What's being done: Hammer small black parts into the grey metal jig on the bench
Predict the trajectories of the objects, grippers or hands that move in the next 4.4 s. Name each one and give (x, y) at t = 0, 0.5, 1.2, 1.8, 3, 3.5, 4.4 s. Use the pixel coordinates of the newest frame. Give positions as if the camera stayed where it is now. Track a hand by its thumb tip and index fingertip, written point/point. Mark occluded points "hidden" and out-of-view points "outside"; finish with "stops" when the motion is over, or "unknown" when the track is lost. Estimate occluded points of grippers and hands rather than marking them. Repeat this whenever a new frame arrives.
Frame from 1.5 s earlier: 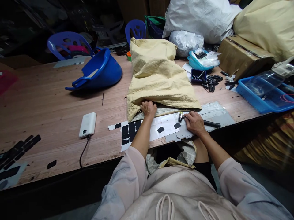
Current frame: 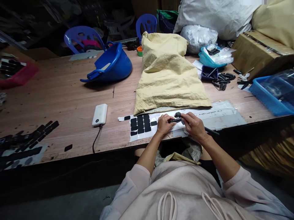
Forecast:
small black-handled hammer: (198, 126) (200, 127) (212, 119) stops
slim black part: (175, 120) (174, 121) (176, 121) (182, 150) hidden hidden hidden
left hand: (174, 123)/(174, 120) (174, 123)/(174, 121) (173, 125)/(174, 120) (180, 151)/(181, 148) (150, 99)/(148, 91) unknown
right hand: (182, 119)/(177, 115) (184, 120)/(180, 117) (194, 114)/(191, 112) stops

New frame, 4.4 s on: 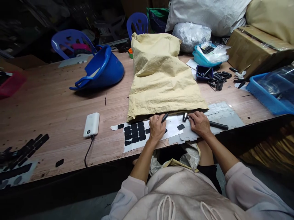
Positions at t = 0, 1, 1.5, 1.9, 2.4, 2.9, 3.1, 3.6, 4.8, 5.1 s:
small black-handled hammer: (210, 123) (209, 123) (192, 136) (194, 135) (207, 127) (209, 125) stops
slim black part: (164, 118) (170, 127) (169, 127) (170, 126) (171, 127) (171, 127) (181, 145) hidden hidden hidden
slim black part: hidden hidden hidden hidden hidden hidden hidden hidden (164, 123) (171, 128)
left hand: (164, 120)/(165, 116) (170, 129)/(169, 127) (171, 128)/(170, 127) (172, 128)/(170, 127) (171, 130)/(171, 126) (171, 129)/(171, 127) (179, 147)/(181, 144) (174, 156)/(174, 154) (163, 125)/(162, 125) (172, 130)/(170, 127)
right hand: (190, 118)/(188, 116) (189, 118)/(187, 116) (177, 129)/(172, 123) (178, 127)/(174, 122) (190, 119)/(188, 116) stops

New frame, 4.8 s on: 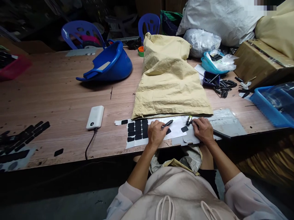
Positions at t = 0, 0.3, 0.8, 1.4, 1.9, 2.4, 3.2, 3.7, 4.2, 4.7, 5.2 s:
small black-handled hammer: (213, 131) (212, 130) (204, 132) (201, 135) (212, 130) (213, 127) (213, 127) (213, 128) (213, 128) (214, 127) (199, 133)
slim black part: (167, 124) (174, 129) (175, 129) (175, 128) (175, 128) (175, 128) hidden hidden hidden hidden hidden
slim black part: hidden hidden hidden hidden hidden hidden hidden hidden (158, 113) (173, 127) (173, 128)
left hand: (166, 126)/(165, 126) (174, 131)/(173, 128) (175, 131)/(175, 128) (176, 130)/(175, 128) (175, 130)/(175, 128) (176, 131)/(175, 129) (157, 120)/(158, 118) (160, 110)/(159, 109) (158, 116)/(158, 115) (173, 129)/(174, 126) (174, 130)/(174, 127)
right hand: (194, 123)/(192, 121) (193, 123)/(192, 121) (190, 122)/(187, 119) (185, 128)/(180, 124) (193, 122)/(191, 120) (193, 123)/(192, 121) (193, 123)/(192, 121) (193, 122)/(192, 122) (193, 123)/(192, 122) (193, 122)/(192, 120) (182, 126)/(178, 124)

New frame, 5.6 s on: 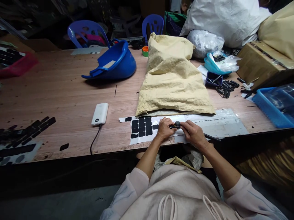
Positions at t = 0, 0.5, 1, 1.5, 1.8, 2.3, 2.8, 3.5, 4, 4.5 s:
small black-handled hammer: (199, 133) (203, 134) (214, 124) (213, 125) (214, 125) (213, 124) (213, 124) (213, 124) (214, 124) (202, 131)
slim black part: (174, 126) (175, 127) (176, 127) (180, 134) (180, 154) hidden hidden hidden hidden hidden
slim black part: hidden hidden hidden hidden hidden hidden hidden (165, 112) (174, 127) (174, 127)
left hand: (176, 128)/(176, 127) (176, 129)/(176, 127) (175, 129)/(176, 127) (180, 136)/(180, 135) (178, 156)/(179, 154) (154, 115)/(154, 112) (158, 101)/(151, 98) (168, 113)/(166, 112) (174, 129)/(176, 124) (175, 129)/(176, 125)
right hand: (182, 126)/(178, 124) (186, 126)/(182, 123) (194, 121)/(192, 120) (193, 121)/(192, 120) (193, 121)/(192, 120) (193, 121)/(192, 120) (193, 121)/(192, 120) (193, 121)/(192, 120) (193, 121)/(192, 120) (186, 126)/(182, 122)

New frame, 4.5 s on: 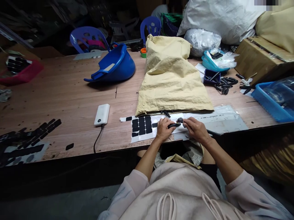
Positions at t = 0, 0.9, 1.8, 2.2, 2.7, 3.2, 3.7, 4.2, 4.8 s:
small black-handled hammer: (201, 128) (208, 125) (211, 120) (211, 119) (211, 120) (213, 121) (198, 127) (199, 129) (213, 119)
slim black part: (167, 114) (167, 114) (167, 114) (168, 114) (178, 124) (175, 124) stops
left hand: (175, 127)/(176, 123) (174, 127)/(176, 123) (178, 152)/(179, 149) (164, 119)/(168, 115) (176, 125)/(177, 123) stops
right hand: (185, 123)/(181, 120) (190, 120)/(187, 117) (191, 118)/(190, 117) (191, 118)/(190, 117) (191, 118)/(190, 117) (192, 117)/(189, 115) (181, 123)/(176, 118) (183, 124)/(178, 120) (192, 117)/(190, 115)

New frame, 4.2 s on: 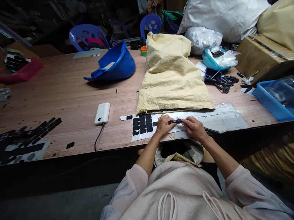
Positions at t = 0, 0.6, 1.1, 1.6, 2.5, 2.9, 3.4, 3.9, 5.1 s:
small black-handled hammer: (200, 127) (213, 117) (212, 117) (212, 117) (213, 117) (212, 117) (204, 123) (204, 124) (213, 117)
slim black part: (174, 122) (176, 121) (186, 151) hidden hidden hidden hidden hidden hidden
slim black part: hidden hidden hidden hidden (172, 113) (177, 124) stops
left hand: (176, 123)/(175, 121) (175, 123)/(175, 121) (182, 150)/(183, 148) (177, 138)/(177, 138) (171, 118)/(170, 118) (176, 126)/(176, 123) (177, 125)/(176, 122) (177, 125)/(177, 122) (174, 123)/(175, 122)
right hand: (184, 123)/(179, 119) (193, 115)/(191, 114) (192, 115)/(191, 114) (192, 115)/(191, 114) (192, 115)/(191, 114) (192, 115)/(191, 114) (185, 121)/(180, 117) (185, 121)/(179, 117) (193, 115)/(191, 114)

